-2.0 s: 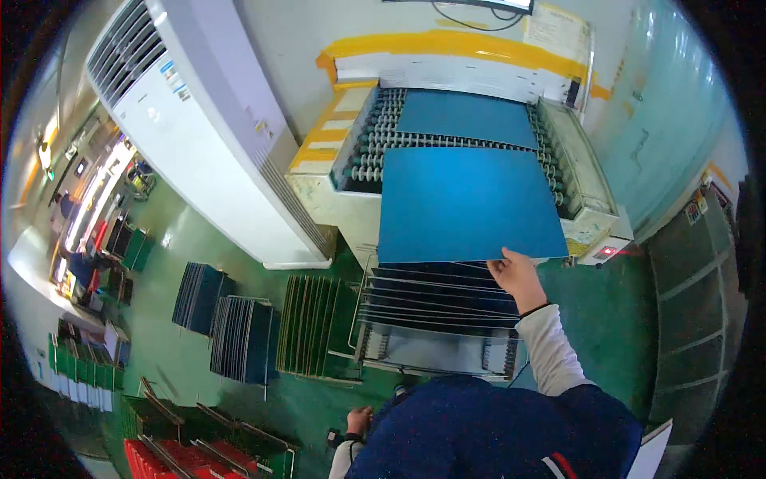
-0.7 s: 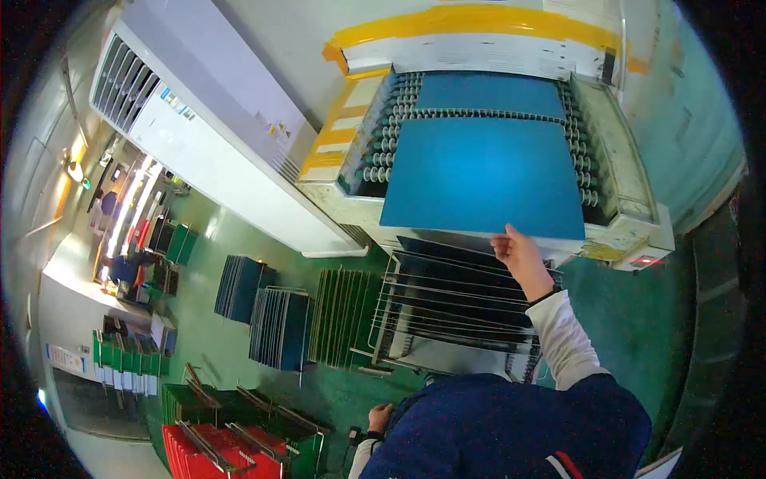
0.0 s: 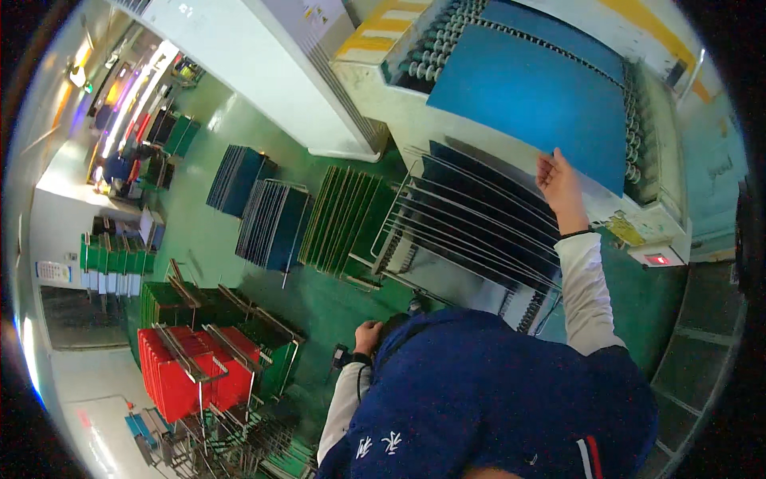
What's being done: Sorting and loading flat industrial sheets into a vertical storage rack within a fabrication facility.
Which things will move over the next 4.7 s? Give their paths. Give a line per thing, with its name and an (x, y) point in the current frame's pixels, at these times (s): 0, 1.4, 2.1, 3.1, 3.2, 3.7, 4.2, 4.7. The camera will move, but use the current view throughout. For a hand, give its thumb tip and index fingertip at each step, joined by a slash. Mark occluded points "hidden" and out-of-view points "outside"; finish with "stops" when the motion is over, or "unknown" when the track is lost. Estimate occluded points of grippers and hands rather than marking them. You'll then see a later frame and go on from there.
blue flat sheet: (536, 101) (557, 53) stops
blue flat sheet: hidden (450, 283) (433, 307) (542, 234) (556, 228) (568, 189) (570, 159) (572, 134)
left hand: (380, 324)/(377, 324) (370, 344)/(369, 346) (368, 345)/(369, 349) (384, 325)/(382, 325) (386, 322)/(383, 322) stops
right hand: (556, 152)/(544, 159) (460, 268)/(467, 269) (466, 270)/(472, 267) (548, 274)/(546, 270) (553, 268)/(549, 267) (538, 240)/(530, 243) (535, 216)/(523, 218) (537, 199)/(526, 204)

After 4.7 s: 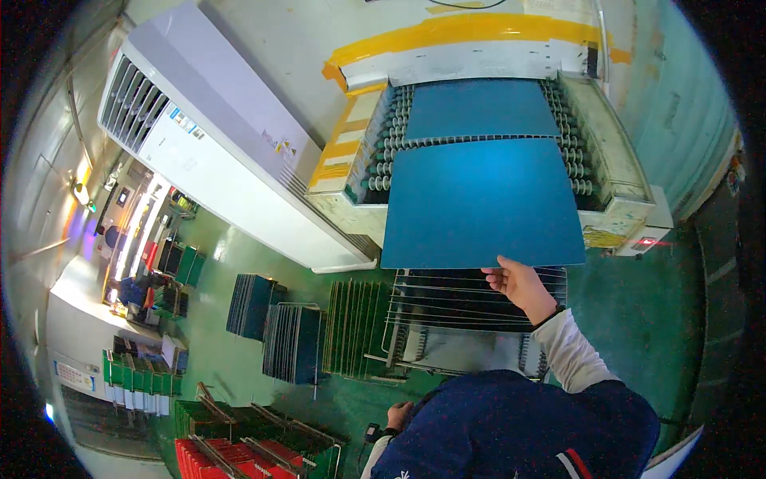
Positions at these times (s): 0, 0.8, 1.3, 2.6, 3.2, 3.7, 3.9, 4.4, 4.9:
blue flat sheet: (482, 201) (481, 191) (482, 184) (483, 112) stops
blue flat sheet: hidden hidden hidden (445, 341) (447, 336) (451, 326) (450, 326) (460, 324) (484, 257)
left hand: (412, 403)/(408, 404) (410, 405)/(408, 407) (413, 405)/(410, 407) (413, 414)/(411, 415) (412, 425)/(411, 426) (412, 427)/(412, 427) (411, 427)/(412, 427) (407, 414)/(408, 415) (414, 418)/(414, 421)
right hand: (503, 256)/(496, 264) (501, 240)/(495, 248) (502, 232)/(496, 239) (461, 344)/(458, 330) (462, 336)/(463, 325) (479, 324)/(482, 316) (479, 323)/(482, 313) (494, 310)/(495, 294) (561, 280)/(557, 281)

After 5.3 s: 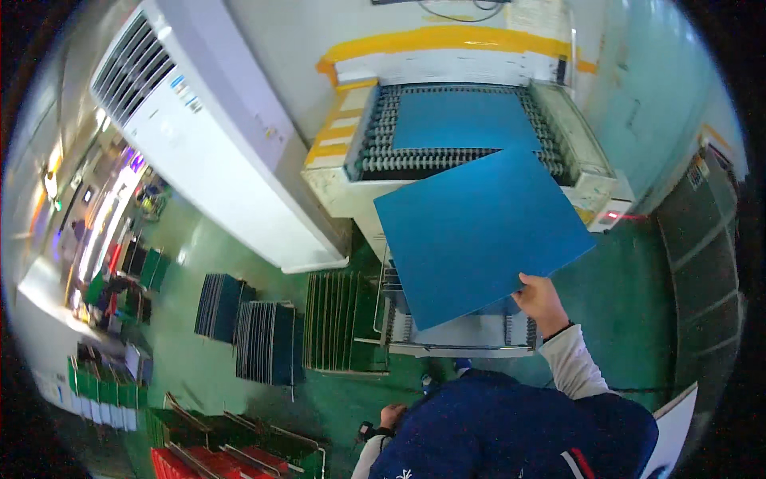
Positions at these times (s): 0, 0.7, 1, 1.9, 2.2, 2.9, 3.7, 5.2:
blue flat sheet: (479, 234) (510, 190) (507, 178) (496, 150) (497, 145) (486, 139) (472, 145) (426, 150)
right hand: (520, 273)/(518, 271) (490, 260)/(483, 269) (485, 249)/(477, 258) (482, 227)/(476, 234) (481, 218)/(476, 226) (477, 211)/(473, 217) (477, 197)/(469, 206) (466, 293)/(467, 283)

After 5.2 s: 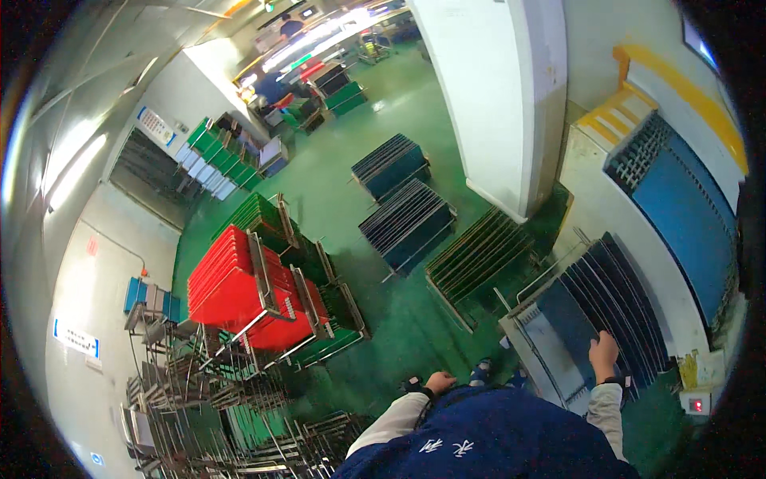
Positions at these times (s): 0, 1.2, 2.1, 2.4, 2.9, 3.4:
blue flat sheet: (574, 326) (575, 324) (587, 329) (621, 309) (655, 290) (674, 288)
left hand: (455, 380)/(450, 380) (457, 363)/(452, 364) (464, 374)/(459, 375) (471, 373)/(464, 372) (473, 370)/(467, 370) (471, 366)/(464, 363)
right hand: (594, 342)/(601, 336) (597, 339)/(605, 333) (620, 335)/(626, 326) (669, 334)/(676, 325) (653, 364)/(654, 362) (656, 344)/(655, 347)

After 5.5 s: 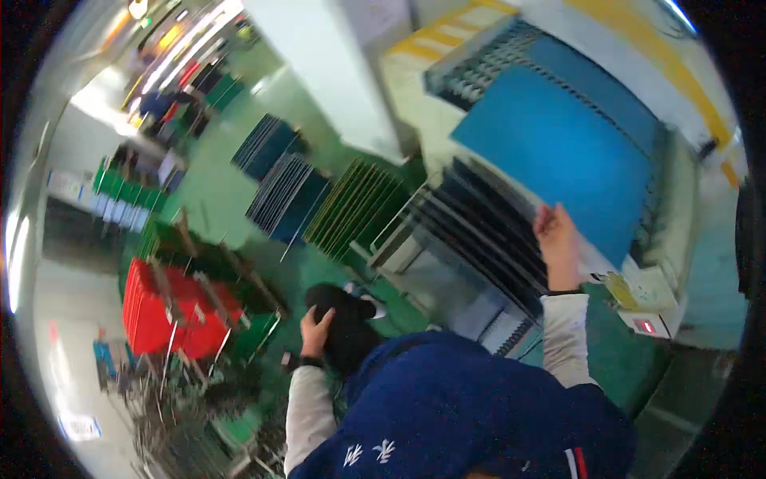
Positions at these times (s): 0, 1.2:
blue flat sheet: (565, 156) (566, 134)
left hand: (331, 313)/(319, 308) (344, 298)/(321, 280)
right hand: (561, 205)/(546, 207) (564, 186)/(549, 190)

